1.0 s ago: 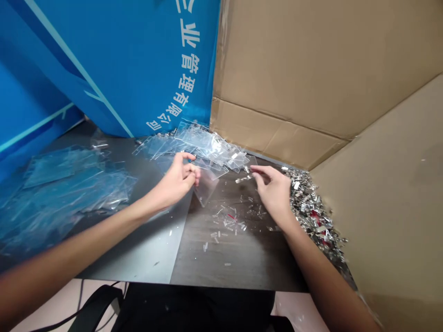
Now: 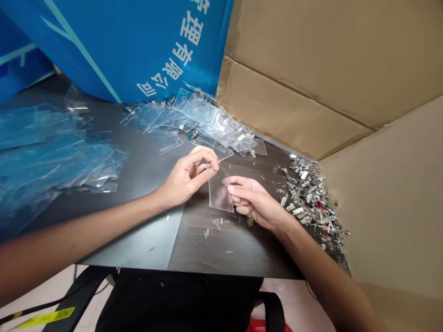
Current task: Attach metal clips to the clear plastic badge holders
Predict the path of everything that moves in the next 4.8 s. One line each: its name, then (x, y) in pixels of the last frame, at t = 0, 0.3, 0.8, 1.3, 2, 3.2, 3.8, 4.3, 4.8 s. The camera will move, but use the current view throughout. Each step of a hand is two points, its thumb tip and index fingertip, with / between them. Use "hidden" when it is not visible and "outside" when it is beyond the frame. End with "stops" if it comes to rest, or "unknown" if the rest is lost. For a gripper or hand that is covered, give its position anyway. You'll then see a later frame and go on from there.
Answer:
clear plastic badge holder: (221, 190) (223, 178) (224, 185) (229, 187) (223, 184) (216, 182) (217, 185) stops
metal badge clip: (250, 219) (254, 212) (246, 191) (243, 187) (239, 181) (226, 195) (225, 197) (225, 194) (221, 194)
left hand: (221, 169)/(216, 173) (206, 169)/(220, 178) (227, 189)/(217, 169) (234, 194)/(216, 193) (218, 195)/(227, 177) (217, 185)/(228, 160) (216, 186)/(225, 165) (216, 183)/(215, 163) (217, 184)/(215, 165)
right hand: (222, 190)/(225, 187) (231, 178)/(236, 186) (222, 187)/(231, 193) (234, 190)/(230, 199) (233, 180)/(239, 176) (215, 197)/(224, 196) (214, 205)/(226, 203) (217, 202)/(230, 201) (218, 198)/(220, 197)

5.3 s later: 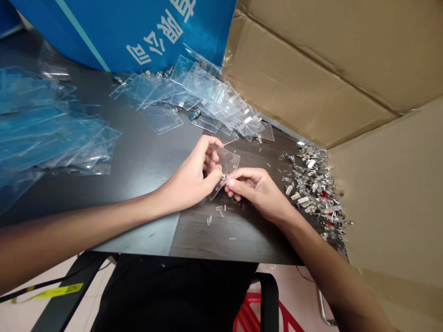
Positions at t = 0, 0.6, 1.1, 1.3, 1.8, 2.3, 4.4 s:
clear plastic badge holder: (223, 172) (223, 167) (220, 159) (220, 159) (219, 161) (222, 160) hidden
metal badge clip: (226, 179) (230, 182) (232, 177) (232, 176) (237, 176) (239, 179) hidden
left hand: (222, 172)/(223, 150) (228, 169)/(228, 142) (225, 166)/(223, 133) stops
right hand: (220, 189)/(222, 189) (224, 187)/(224, 182) (224, 192)/(226, 177) (224, 184)/(229, 179) (223, 190)/(229, 178) (225, 181)/(229, 180) (287, 155)/(292, 156)

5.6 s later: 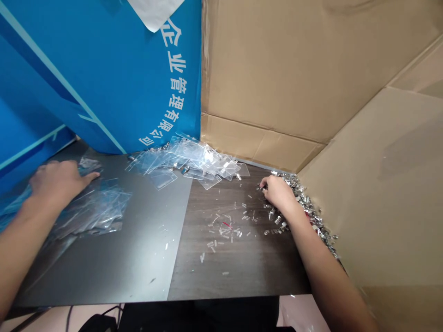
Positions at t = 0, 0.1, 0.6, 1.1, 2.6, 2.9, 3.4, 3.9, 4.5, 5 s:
clear plastic badge holder: hidden hidden hidden (147, 167) (220, 216) (218, 208) (212, 208) stops
metal badge clip: (262, 187) (263, 189) (268, 182) (239, 179) (227, 214) (225, 207) (223, 211) (219, 209) (214, 210) (215, 211)
right hand: (267, 191)/(260, 188) (266, 191)/(262, 188) (270, 181)/(267, 182) (249, 184)/(240, 186) (219, 215)/(217, 218) (218, 212)/(213, 215) (218, 202)/(217, 205) (211, 210)/(217, 217) (208, 211)/(217, 218) (214, 213)/(210, 213)

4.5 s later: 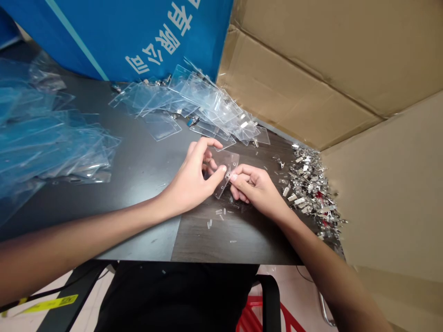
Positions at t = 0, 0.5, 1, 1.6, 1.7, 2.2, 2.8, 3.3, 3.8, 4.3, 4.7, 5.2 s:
clear plastic badge holder: (223, 173) (219, 173) (221, 172) (216, 168) (216, 168) (216, 170) (223, 173) (216, 168) (202, 78) stops
metal badge clip: (230, 176) (230, 177) (237, 177) (240, 176) (240, 177) (241, 178) (244, 178) (237, 173) hidden hidden hidden hidden
right hand: (225, 176)/(230, 185) (230, 179)/(222, 178) (233, 175)/(231, 170) (229, 181)/(226, 167) (229, 183)/(226, 168) (231, 183)/(224, 169) (237, 181)/(237, 172) (232, 176)/(233, 155) (285, 161)/(290, 157) (291, 163)/(284, 162) (293, 164)/(285, 156) (293, 157)/(291, 156)

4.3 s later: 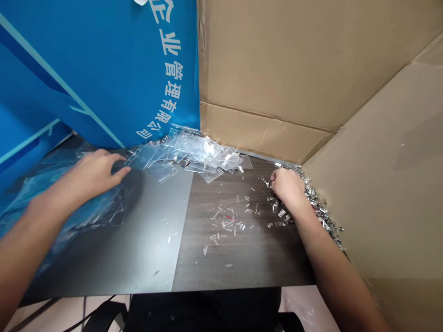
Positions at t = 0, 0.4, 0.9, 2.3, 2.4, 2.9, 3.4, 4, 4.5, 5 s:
clear plastic badge holder: hidden hidden hidden hidden (195, 168) (222, 197) (231, 192) (240, 182) (224, 193) (223, 197)
metal badge clip: hidden hidden hidden (241, 183) (236, 195) (221, 213) (225, 212) (211, 210) (207, 192) (203, 197)
metal badge clip: hidden hidden hidden (241, 196) (238, 206) (223, 230) (226, 254) stops
left hand: (131, 166)/(124, 159) (117, 180)/(111, 178) unknown
right hand: (277, 181)/(273, 181) (278, 182)/(271, 176) (276, 176)/(275, 175) (241, 177)/(239, 171) (230, 184)/(230, 183) (217, 201)/(217, 199) (224, 195)/(219, 193) (238, 184)/(238, 170) (223, 197)/(222, 194) (222, 196)/(227, 192)

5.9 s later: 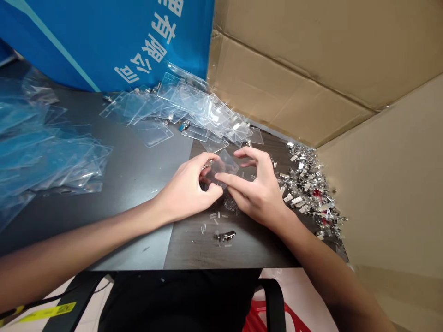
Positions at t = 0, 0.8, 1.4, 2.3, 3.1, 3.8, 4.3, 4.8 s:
clear plastic badge holder: (224, 172) (222, 172) (221, 180) (220, 172) (216, 171) stops
metal badge clip: (206, 168) (204, 169) (206, 178) (242, 179) (231, 179) (228, 179) (228, 177) (228, 180)
left hand: (217, 186)/(222, 167) (213, 178)/(223, 165) (217, 195)/(233, 166) (218, 173)/(220, 162) (230, 168)/(212, 167) (230, 172)/(208, 166) (230, 176)/(210, 163) (231, 179)/(214, 167)
right hand: (229, 181)/(214, 179) (229, 182)/(218, 184) (221, 191)/(207, 174) (246, 161)/(242, 158) (225, 177)/(227, 179) (223, 182)/(226, 184) (225, 180)/(226, 181) (229, 182)/(227, 184)

